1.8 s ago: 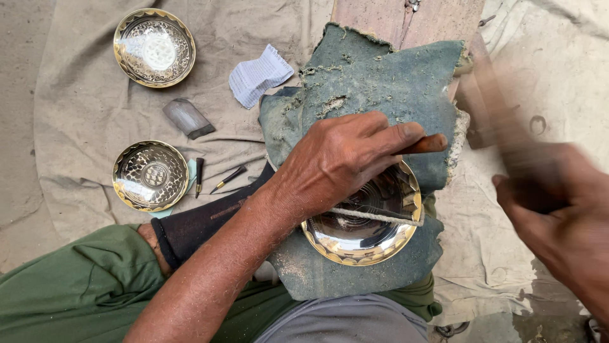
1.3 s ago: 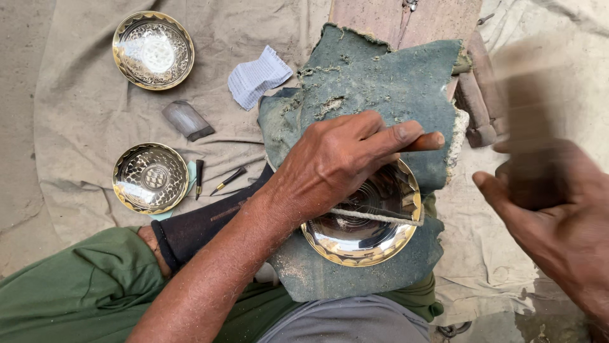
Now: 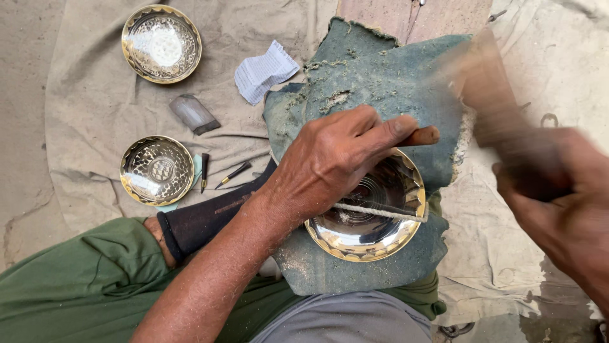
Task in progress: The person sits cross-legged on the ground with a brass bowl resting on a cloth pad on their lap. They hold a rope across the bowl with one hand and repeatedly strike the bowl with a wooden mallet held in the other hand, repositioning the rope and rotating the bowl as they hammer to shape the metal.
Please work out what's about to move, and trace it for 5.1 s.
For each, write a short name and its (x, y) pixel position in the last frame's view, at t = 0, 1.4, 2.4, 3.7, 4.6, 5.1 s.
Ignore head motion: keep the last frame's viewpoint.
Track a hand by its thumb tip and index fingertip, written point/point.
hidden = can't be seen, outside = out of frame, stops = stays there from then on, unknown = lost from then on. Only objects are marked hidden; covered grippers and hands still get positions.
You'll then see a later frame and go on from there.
wooden mallet stick: (502, 116) (506, 112) (558, 113) (488, 114) (440, 142) (502, 109)
small brown chisel: (402, 140) (392, 135) (387, 134) (372, 135) (358, 137) (355, 136)
left hand: (383, 146)/(408, 121) (381, 148)/(392, 117) (378, 146)/(399, 114) (363, 147)/(376, 115) (357, 149)/(362, 116) (355, 149)/(357, 116)
right hand: (492, 175)/(509, 147) (486, 175)/(496, 144) (479, 184)/(500, 155) (478, 178)/(487, 143) (467, 172)/(484, 140) (467, 171)/(473, 149)

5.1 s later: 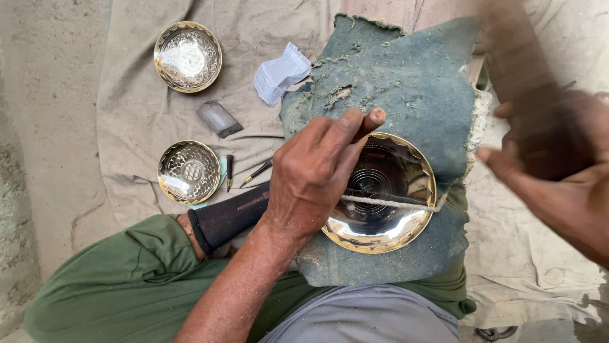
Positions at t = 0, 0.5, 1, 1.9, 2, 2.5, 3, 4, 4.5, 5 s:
wooden mallet stick: (528, 91) (504, 96) (441, 123) (444, 117) (458, 85) (446, 117) (487, 180) (472, 185) (490, 217) (532, 280)
small brown chisel: (363, 130) (359, 129) (352, 132) (344, 131) (350, 127) (343, 133) (276, 193) (361, 247) (331, 213) (311, 205)
left hand: (365, 143)/(363, 110) (360, 142)/(358, 106) (357, 142)/(353, 108) (352, 142)/(345, 108) (352, 142)/(349, 108) (349, 141)/(342, 111) (290, 188)/(276, 183) (380, 261)/(367, 243) (351, 229)/(340, 208) (324, 212)/(313, 201)
right hand: (491, 160)/(497, 136) (483, 157)/(492, 118) (483, 158)/(495, 124) (484, 147)/(487, 113) (472, 146)/(482, 110) (492, 150)/(513, 109) (459, 196)/(461, 187) (455, 187)/(451, 175) (461, 211)/(469, 199) (464, 287)/(493, 268)

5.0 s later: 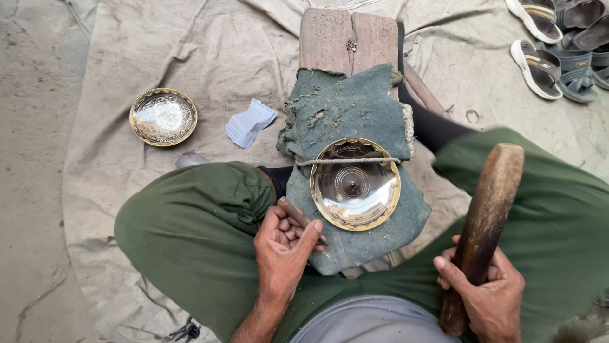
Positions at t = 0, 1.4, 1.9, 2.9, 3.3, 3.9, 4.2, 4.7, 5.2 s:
wooden mallet stick: (482, 233) (425, 268) (425, 268) (425, 268) (425, 268) (418, 278) (472, 282) (504, 181) (476, 162)
small brown chisel: (302, 221) (306, 199) (316, 203) (302, 185) (301, 195) (307, 163) (341, 131) (382, 140) (395, 141)
brass bowl with scalloped rim and ringed centre: (355, 184) (351, 181) (357, 181) (360, 181) (358, 179) (364, 175) stops
whitish rope: (350, 161) (353, 174) (357, 188) (362, 172) (361, 201) (364, 195) stops
left hand: (315, 224)/(302, 218) (329, 193)/(295, 156) (328, 197)/(303, 159) (322, 182)/(300, 177) (316, 181)/(299, 188) (305, 174)/(308, 150) (353, 152)/(348, 119) (385, 155)/(393, 125) (387, 156)/(406, 124)
right hand: (440, 262)/(455, 241) (380, 175)/(384, 153) (391, 214)/(400, 194) (389, 197)/(394, 178) (398, 204)/(395, 198) (410, 304)/(428, 286) (451, 325)/(466, 298) (472, 246)/(487, 240) (507, 192)/(510, 166)

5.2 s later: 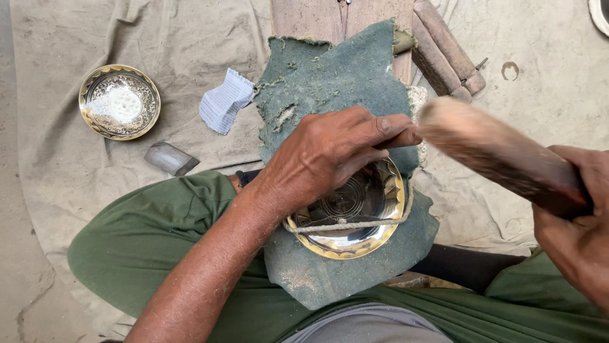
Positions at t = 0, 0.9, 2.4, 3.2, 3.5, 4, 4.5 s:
wooden mallet stick: (504, 159) (507, 154) (578, 107) (572, 100) (476, 139) (564, 96) (472, 131)
small brown chisel: (398, 140) (398, 142) (388, 136) (384, 132) (377, 136) (377, 132) (370, 131)
left hand: (386, 156)/(413, 121) (381, 148)/(408, 120) (377, 151)/(393, 117) (375, 148)/(391, 115) (374, 147)/(390, 115) (373, 147)/(385, 117) (369, 143)/(379, 110)
right hand: (539, 191)/(549, 159) (547, 174)/(547, 147) (531, 162)/(542, 142) (522, 153)/(530, 127) (522, 158)/(530, 128) (518, 147)/(520, 129) (517, 147)/(518, 122)

